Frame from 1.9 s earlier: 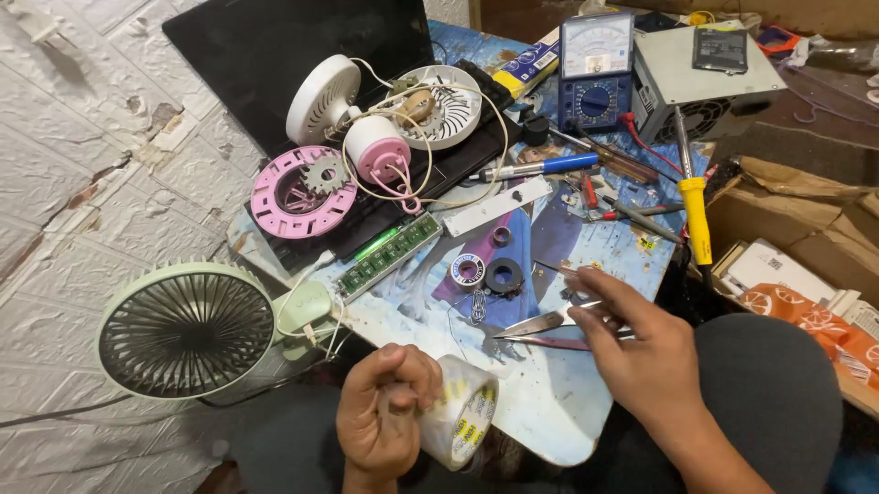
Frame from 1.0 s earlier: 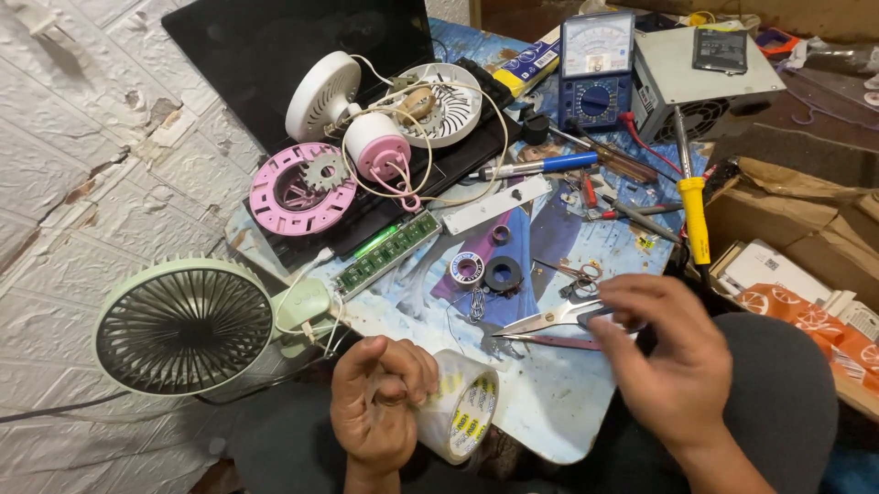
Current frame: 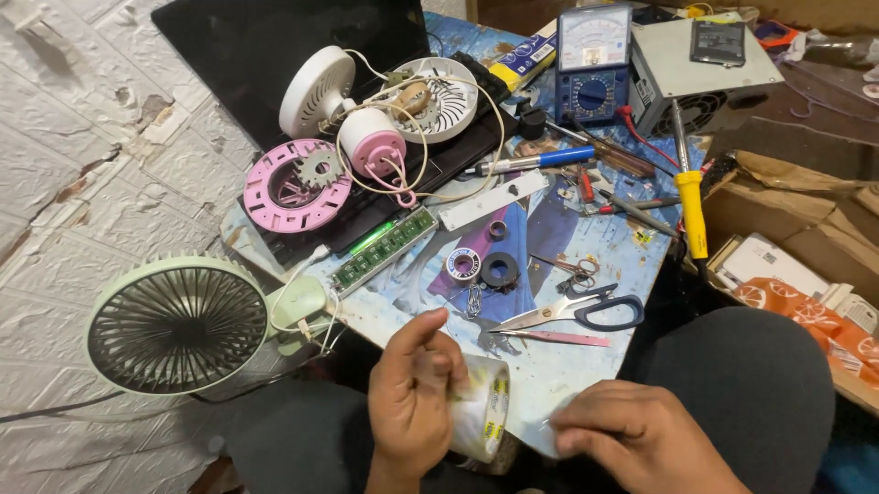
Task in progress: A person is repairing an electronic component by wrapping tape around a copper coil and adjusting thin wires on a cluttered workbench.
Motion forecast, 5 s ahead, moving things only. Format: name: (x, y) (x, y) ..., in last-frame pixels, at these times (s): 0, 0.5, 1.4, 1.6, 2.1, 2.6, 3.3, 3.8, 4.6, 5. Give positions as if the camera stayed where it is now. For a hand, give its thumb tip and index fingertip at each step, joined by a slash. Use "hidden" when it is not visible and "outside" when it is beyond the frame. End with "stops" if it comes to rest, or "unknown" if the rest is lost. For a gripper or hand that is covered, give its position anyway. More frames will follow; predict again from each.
roll of clear packing tape: (478, 408) (494, 399) (519, 381) (516, 382) (517, 377) (522, 372) (520, 375) (523, 375) (526, 382) (531, 382)
small metal scissors: (567, 268) (567, 268) (564, 262) (559, 275) (567, 276) (586, 277) (587, 299) (584, 299) (603, 319) (574, 340)
left hand: (436, 356)/(445, 313) (471, 339)/(487, 306) (508, 344)/(460, 273) (513, 345)/(457, 276) (485, 339)/(484, 319) (482, 333)/(509, 309) (472, 333)/(496, 313) (491, 336)/(478, 289) (519, 356)/(504, 284) (524, 356)/(511, 285)
right hand: (558, 440)/(549, 425) (604, 377)/(596, 358) (571, 276)/(570, 258) (570, 276)/(564, 264) (585, 288)/(559, 264) (606, 297)/(587, 271) (612, 309)/(598, 301) (623, 314)/(604, 307) (634, 350)/(608, 316) (595, 356)/(559, 324)

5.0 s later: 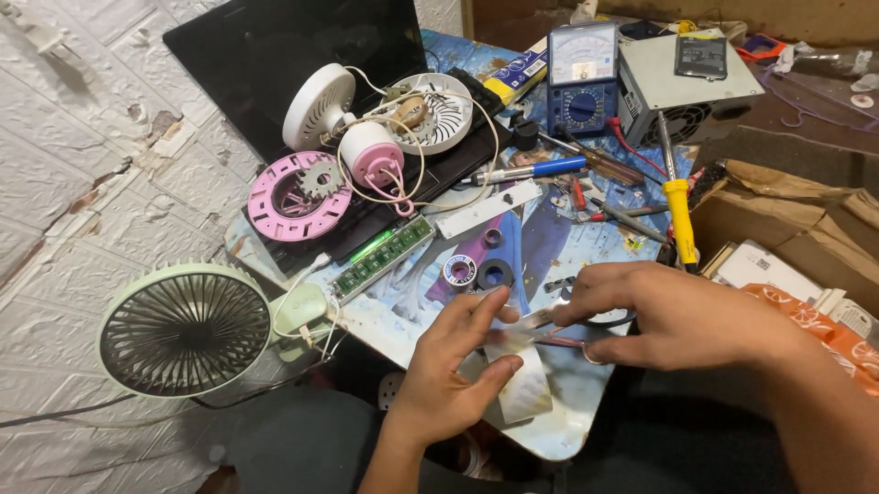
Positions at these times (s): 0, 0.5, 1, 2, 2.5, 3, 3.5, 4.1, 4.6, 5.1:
small metal scissors: (563, 342) (549, 340) (537, 340) (527, 342) (582, 323) (544, 369) (537, 351) (535, 351) (535, 351) (558, 353)
wide scrap of clear tape: hidden hidden hidden (501, 325) (483, 308) (467, 302) (383, 382) (375, 407) hidden hidden
left hand: (515, 358)/(502, 289) (515, 358)/(502, 288) (517, 356)/(502, 284) (517, 355)/(498, 281) (510, 349)/(470, 273) (469, 341)/(457, 281) (392, 408)/(396, 401) (363, 399)/(338, 423) (363, 398)/(377, 368) (500, 353)/(492, 321)
right hand: (585, 359)/(551, 327) (577, 347)/(533, 334) (576, 359)/(534, 337) (548, 354)/(524, 342) (593, 341)/(567, 317) (548, 392)/(530, 359) (540, 375)/(518, 341) (540, 376)/(521, 346) (537, 375)/(519, 348) (559, 386)/(546, 363)

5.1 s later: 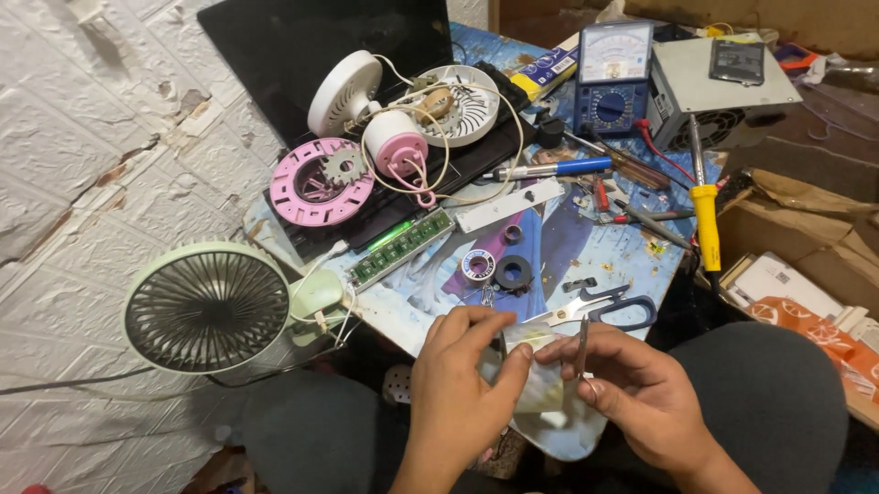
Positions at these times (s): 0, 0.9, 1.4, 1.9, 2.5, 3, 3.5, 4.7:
small metal scissors: (582, 351) (599, 346) (583, 342) (578, 342) stops
left hand: (522, 348)/(513, 316) (521, 344)/(526, 339) stops
right hand: (582, 385)/(568, 361) (620, 367)/(592, 341) (605, 361)/(582, 339) (605, 355)/(579, 342) (607, 351)/(582, 340) (602, 354)/(576, 341) stops

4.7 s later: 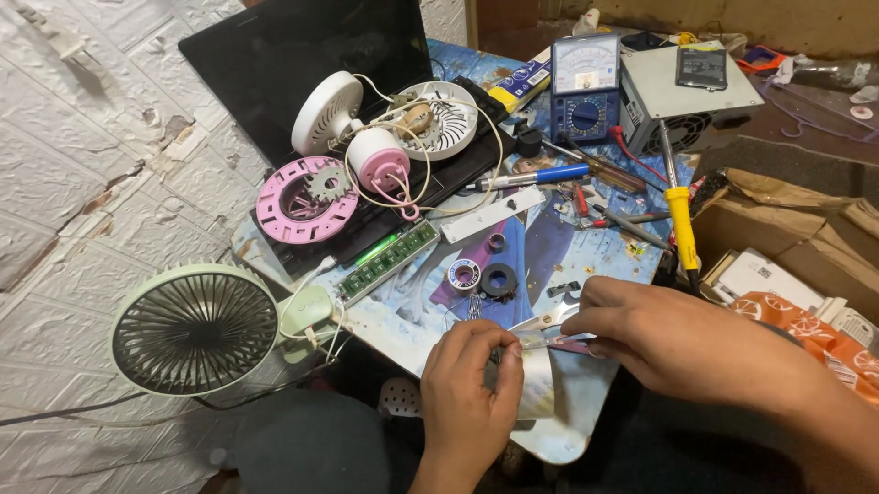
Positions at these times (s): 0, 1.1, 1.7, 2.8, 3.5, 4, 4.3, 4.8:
small metal scissors: (558, 340) (555, 338) (556, 337) (556, 334) (575, 279) (579, 270) stops
narrow strip of clear tape: hidden hidden hidden (514, 318) (485, 299) (518, 298) (520, 309) (600, 273)
left hand: (511, 350)/(514, 346) (510, 344)/(511, 343) (546, 337)/(542, 323) (505, 314)/(514, 312) (476, 304)/(481, 294) (508, 311)/(512, 295) (513, 313)/(517, 297) (570, 398)/(499, 312)
right hand: (582, 351)/(564, 345) (580, 353)/(550, 339) (580, 353)/(545, 332) (580, 350)/(553, 323) (608, 286)/(588, 279) (549, 326)/(546, 294) (525, 326)/(531, 294) (615, 278)/(634, 252)

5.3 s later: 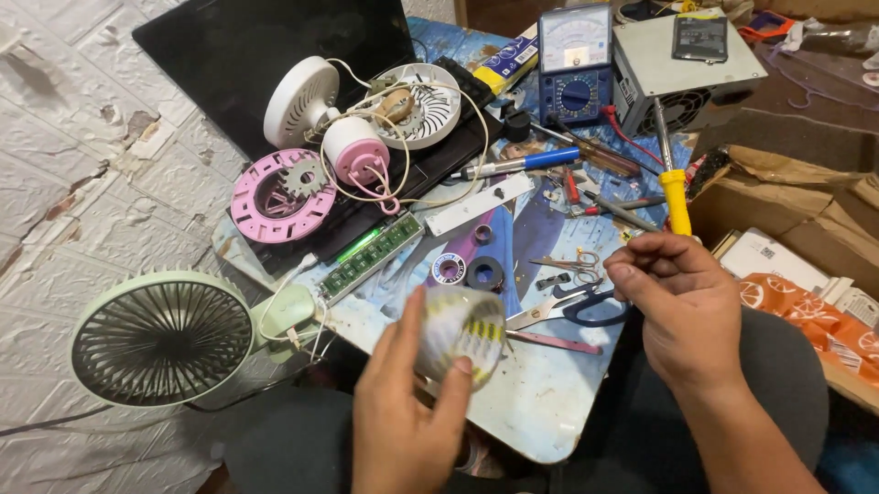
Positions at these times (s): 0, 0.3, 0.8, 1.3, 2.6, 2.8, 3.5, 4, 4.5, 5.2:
roll of clear packing tape: (461, 338) (476, 254) (560, 212) (537, 204) (531, 226) stops
narrow strip of clear tape: (603, 266) (607, 267) (615, 268) (605, 272) (559, 309) (541, 330) (495, 338) (488, 338) stops
left hand: (462, 366)/(418, 288) (489, 294)/(438, 208) (557, 260)/(576, 182) (526, 243)/(572, 200) (484, 351)/(482, 347) (479, 348)/(480, 340) (473, 341)/(477, 338) (470, 343)/(473, 341) (473, 345)/(478, 345) (479, 347)/(485, 345)
right hand: (621, 269)/(634, 246) (622, 270)/(636, 248) (628, 271)/(646, 249) (617, 277)/(632, 253) (571, 317)/(577, 296) (551, 340)/(556, 322) (514, 346)/(525, 337) (503, 349)/(515, 340) (503, 347)/(501, 325) (499, 352)/(489, 330)

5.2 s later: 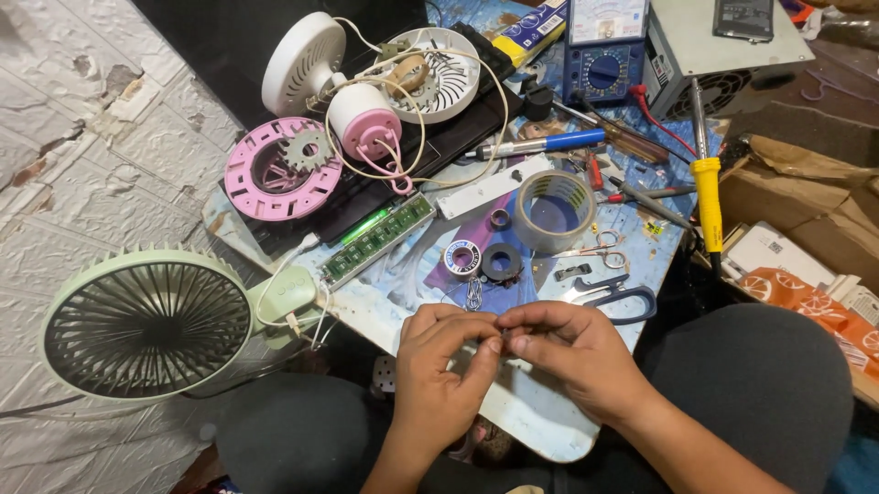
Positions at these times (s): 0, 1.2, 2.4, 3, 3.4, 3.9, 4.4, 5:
right hand: (512, 345)/(501, 322) (510, 337)/(507, 336) (513, 342)/(510, 347) (517, 336)/(516, 345) (518, 334)/(515, 345) (517, 338)/(516, 345) stops

